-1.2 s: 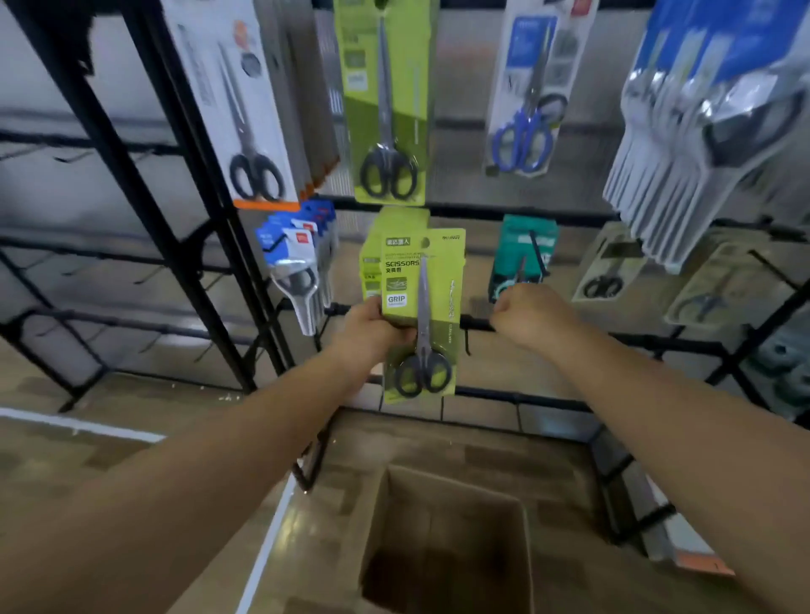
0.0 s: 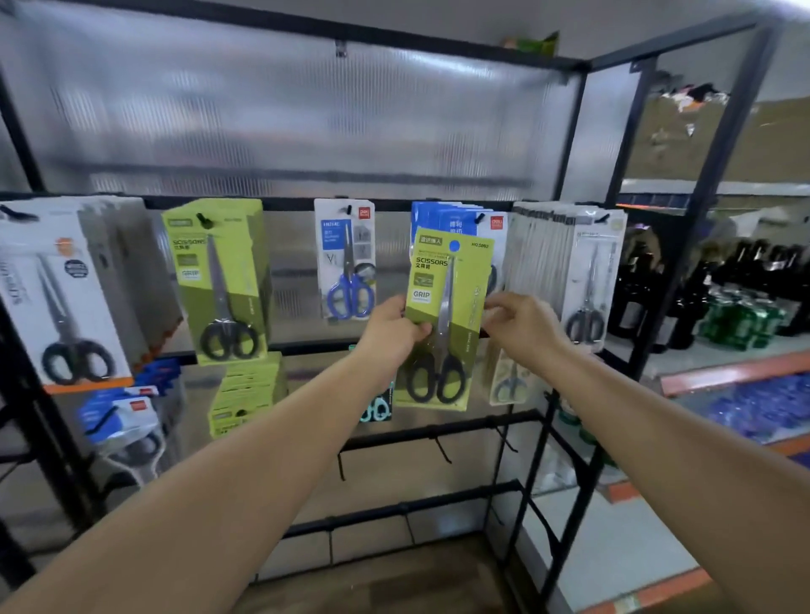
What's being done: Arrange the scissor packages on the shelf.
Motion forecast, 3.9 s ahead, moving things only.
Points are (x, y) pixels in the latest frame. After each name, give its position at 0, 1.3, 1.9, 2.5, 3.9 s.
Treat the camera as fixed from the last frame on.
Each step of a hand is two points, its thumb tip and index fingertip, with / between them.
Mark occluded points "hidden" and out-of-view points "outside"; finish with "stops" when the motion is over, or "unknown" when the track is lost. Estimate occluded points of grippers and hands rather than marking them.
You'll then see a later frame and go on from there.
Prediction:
green package of black-handled scissors: (443, 319) (243, 482) (215, 456) stops
left hand: (425, 330)/(433, 306) (179, 481)/(181, 465) outside outside/(18, 196) (19, 297)/(40, 278)
right hand: (491, 314)/(477, 302) (272, 458)/(260, 396) (145, 350)/(128, 342) (140, 165)/(154, 211) (162, 302)/(145, 265)

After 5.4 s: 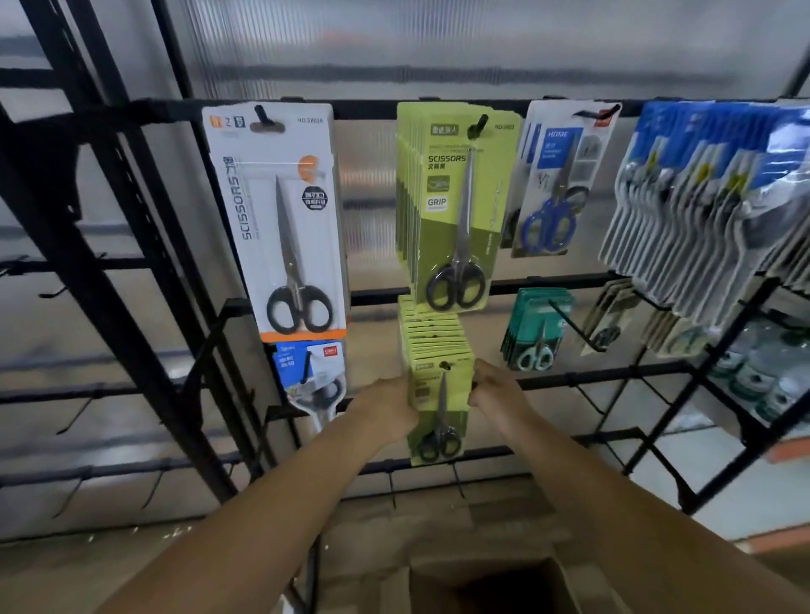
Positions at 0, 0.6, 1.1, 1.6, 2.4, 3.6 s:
left hand: (411, 403)/(411, 396) (483, 413)/(475, 402) (494, 384)/(488, 371) (675, 318)/(661, 297) outside outside
right hand: (470, 402)/(446, 371) (528, 414)/(519, 377) (526, 396)/(505, 362) (745, 341)/(714, 317) outside outside

